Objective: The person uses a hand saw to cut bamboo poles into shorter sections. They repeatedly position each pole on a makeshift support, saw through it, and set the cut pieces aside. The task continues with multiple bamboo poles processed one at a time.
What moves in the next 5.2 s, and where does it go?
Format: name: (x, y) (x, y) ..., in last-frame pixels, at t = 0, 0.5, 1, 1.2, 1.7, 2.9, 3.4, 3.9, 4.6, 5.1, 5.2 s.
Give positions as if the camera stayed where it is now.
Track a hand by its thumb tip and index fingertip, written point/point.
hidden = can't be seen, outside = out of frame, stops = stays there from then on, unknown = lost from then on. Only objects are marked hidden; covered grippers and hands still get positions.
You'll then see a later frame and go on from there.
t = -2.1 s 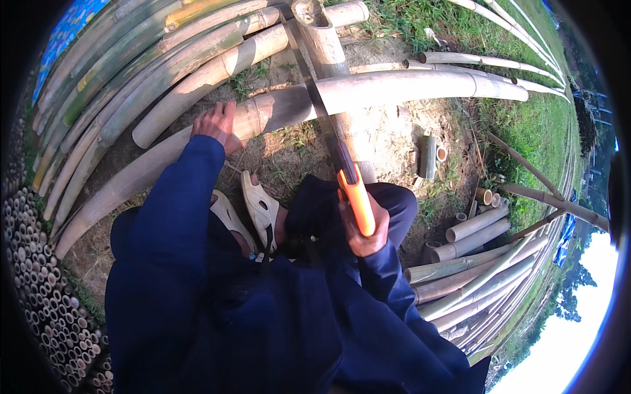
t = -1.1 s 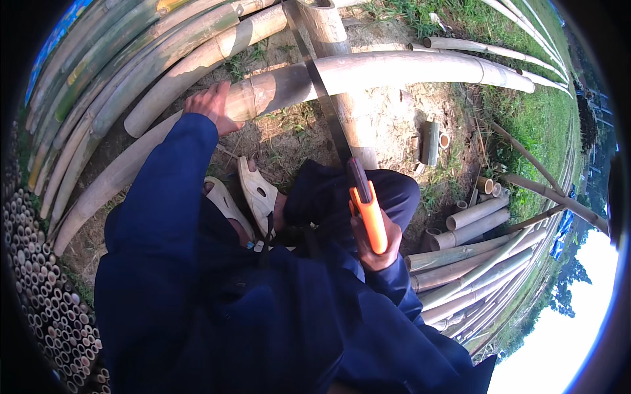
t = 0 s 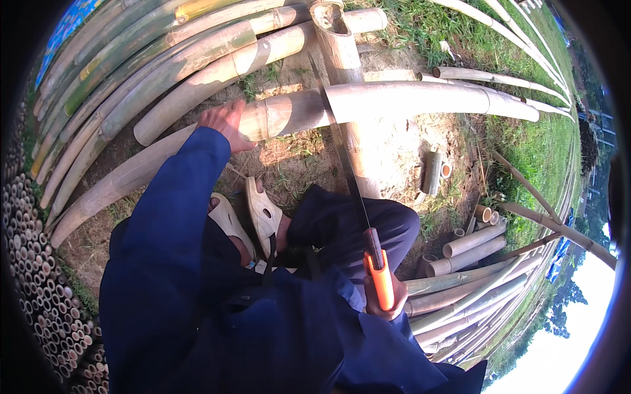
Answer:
hand saw with orange handle: (363, 212) (361, 192) (356, 182) (345, 154) (351, 167) (335, 109) (352, 171) (350, 150) (336, 113) (359, 189) (351, 140)
long greenish bamboo section: (168, 153) (172, 148) (170, 148) (162, 148) (165, 146) (173, 150) (175, 146) (165, 140) (168, 144) (166, 139) (160, 138)
thick pale bamboo section: (434, 98) (439, 98) (434, 94) (438, 93) (442, 95) (436, 96) (434, 93) (443, 87) (439, 86) (438, 80) (444, 78)
left hand: (249, 144)/(240, 105) (249, 144)/(240, 104) (250, 143)/(241, 104) (247, 141)/(236, 102) (244, 142)/(234, 103) (251, 139)/(242, 98) (246, 137)/(241, 95) (244, 131)/(236, 87) (244, 130)/(236, 86) stops
right hand: (364, 263)/(366, 252) (361, 247)/(364, 234) (359, 241)/(364, 232) (348, 218)/(351, 216) (350, 228)/(353, 220) (331, 165)/(335, 153) (352, 223)/(354, 212) (350, 209)/(353, 197) (339, 167)/(342, 158) (361, 246)/(364, 232) (354, 205)/(356, 193)

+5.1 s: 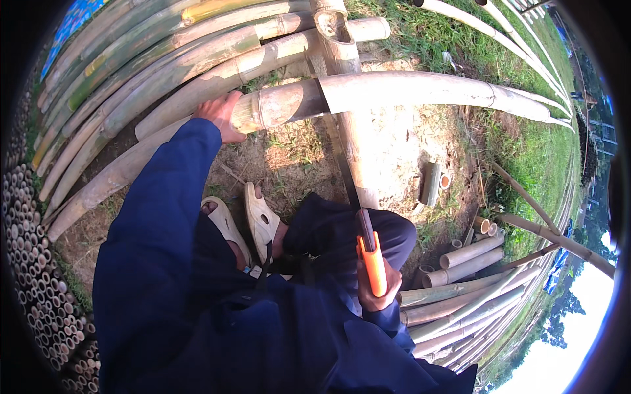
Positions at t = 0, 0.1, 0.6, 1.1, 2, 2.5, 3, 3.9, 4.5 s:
hand saw with orange handle: (357, 197) (350, 147) (337, 115) (334, 125) (337, 134) (331, 127) (328, 114) (346, 156) (324, 100)
long greenish bamboo section: (166, 140) (160, 138) (165, 138) (159, 141) (149, 147) (160, 142) (165, 144) (201, 102) (167, 141)
thick pale bamboo section: (439, 89) (445, 87) (443, 89) (435, 88) (437, 85) (439, 84) (438, 85) (436, 68) (433, 76)
left hand: (241, 138)/(238, 92) (240, 133)/(236, 88) (239, 135)/(237, 89) (237, 138)/(237, 95) (236, 134)/(236, 91) (237, 132)/(233, 88) (231, 131)/(228, 92) (226, 126)/(226, 83) (234, 133)/(230, 88)
right hand: (357, 254)/(361, 241) (351, 213)/(353, 201) (340, 184)/(344, 183) (336, 191)/(340, 188) (339, 200)/(341, 190) (333, 180)/(336, 179) (326, 173)/(334, 169) (352, 218)/(354, 206) (329, 152)/(332, 143)

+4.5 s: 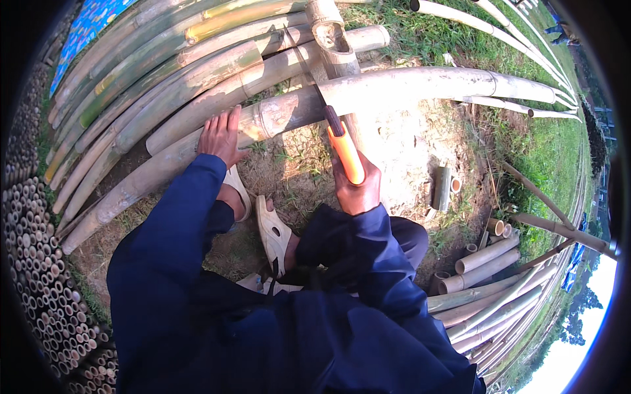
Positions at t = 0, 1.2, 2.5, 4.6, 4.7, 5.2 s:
hand saw with orange handle: (330, 112) (343, 120) (352, 160) (349, 153) (334, 115) (361, 177)
long greenish bamboo section: (179, 156) (201, 123) (179, 150) (194, 127) (185, 117) (205, 112)
thick pale bamboo section: (436, 82) (431, 67) (420, 61) (422, 64) stops
left hand: (245, 148)/(239, 104) (240, 137)/(238, 96) (247, 137)/(242, 98) (244, 133)/(239, 91) (243, 127)/(239, 86) (236, 126)/(233, 84)
right hand: (338, 163)/(340, 154) (347, 176)/(348, 168) (360, 217)/(364, 202) (356, 204)/(358, 193) (340, 172)/(343, 161) (369, 237)/(372, 234)

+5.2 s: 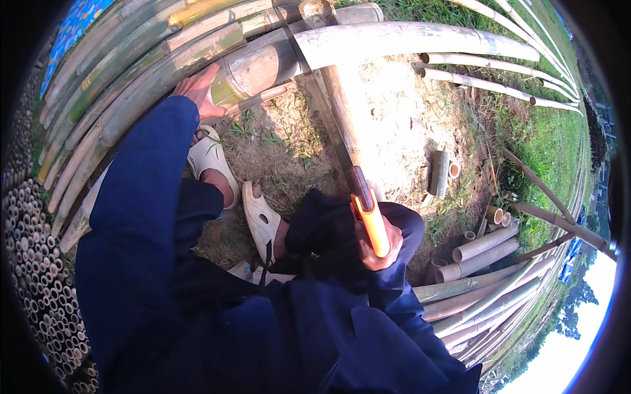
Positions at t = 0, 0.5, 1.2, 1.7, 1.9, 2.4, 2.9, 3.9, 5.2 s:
hand saw with orange handle: (350, 161) (346, 150) (321, 103) (337, 156) (313, 95) (328, 139) (469, 208) (417, 156) (417, 156)
long greenish bamboo section: (187, 98) (166, 107) (188, 100) (188, 101) (188, 95) (204, 112) (207, 124) (194, 151) (136, 186)
thick pale bamboo section: (419, 37) (412, 42) (418, 44) (409, 48) (422, 63) stops
left hand: (219, 111)/(216, 68) (220, 113)/(217, 73) (219, 111)/(217, 68) (218, 109)/(216, 67) (217, 110)/(217, 69) (223, 126)/(222, 84) (217, 143)/(221, 100) (241, 160)/(241, 117) (100, 201)/(110, 183)
right hand: (359, 225)/(363, 221) (349, 206)/(354, 194) (330, 165)/(338, 166) (341, 193)/(341, 181) (320, 149)/(325, 148) (339, 191)/(345, 188) (440, 246)/(451, 242) (310, 132)/(337, 116) (421, 93)/(422, 112)

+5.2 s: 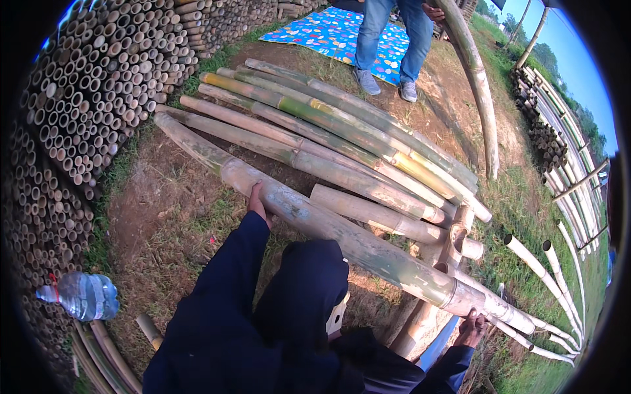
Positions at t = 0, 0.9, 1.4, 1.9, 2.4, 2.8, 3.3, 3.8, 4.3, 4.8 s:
long greenish bamboo section: (315, 222) (361, 145) (420, 172) stops
thick pale bamboo section: (498, 308) (498, 308) (498, 308) (505, 315) (503, 329) (500, 323) (493, 326) outside outside outside
left hand: (257, 179)/(266, 179) (288, 157)/(277, 152) (388, 180)/(396, 169) (427, 284)/(441, 252) (420, 295)/(421, 278) (362, 240)/(386, 211) (287, 219)/(328, 183) (344, 254)/(399, 233) outside outside
right hand: (476, 309)/(469, 319) (474, 189)/(472, 195) (456, 278)/(454, 276) (397, 376)/(412, 377) (419, 367)/(423, 367) (463, 326)/(439, 308) (458, 283)/(451, 267) outside/(453, 383) outside outside

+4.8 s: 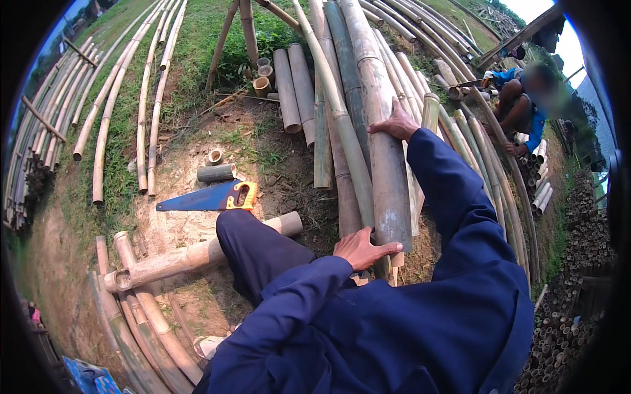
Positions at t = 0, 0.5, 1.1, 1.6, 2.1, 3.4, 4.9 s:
thick pale bamboo section: (383, 123) (385, 108) (363, 63) stops
long thin bamboo pole: (158, 98) (158, 98) (158, 98) (158, 98) (154, 122) (177, 72) (169, 100)
left hand: (401, 249)/(366, 232) (318, 222)/(291, 193) (241, 239)/(224, 224) (199, 244)/(191, 241) (197, 242)/(185, 236) (195, 240)/(187, 236) (201, 242)/(191, 236)
right hand: (370, 130)/(399, 98) (382, 154)/(404, 113) (306, 132)/(305, 94) (200, 181)/(200, 172) (155, 183)/(165, 184) (182, 139)/(187, 137) (149, 171)/(162, 168)

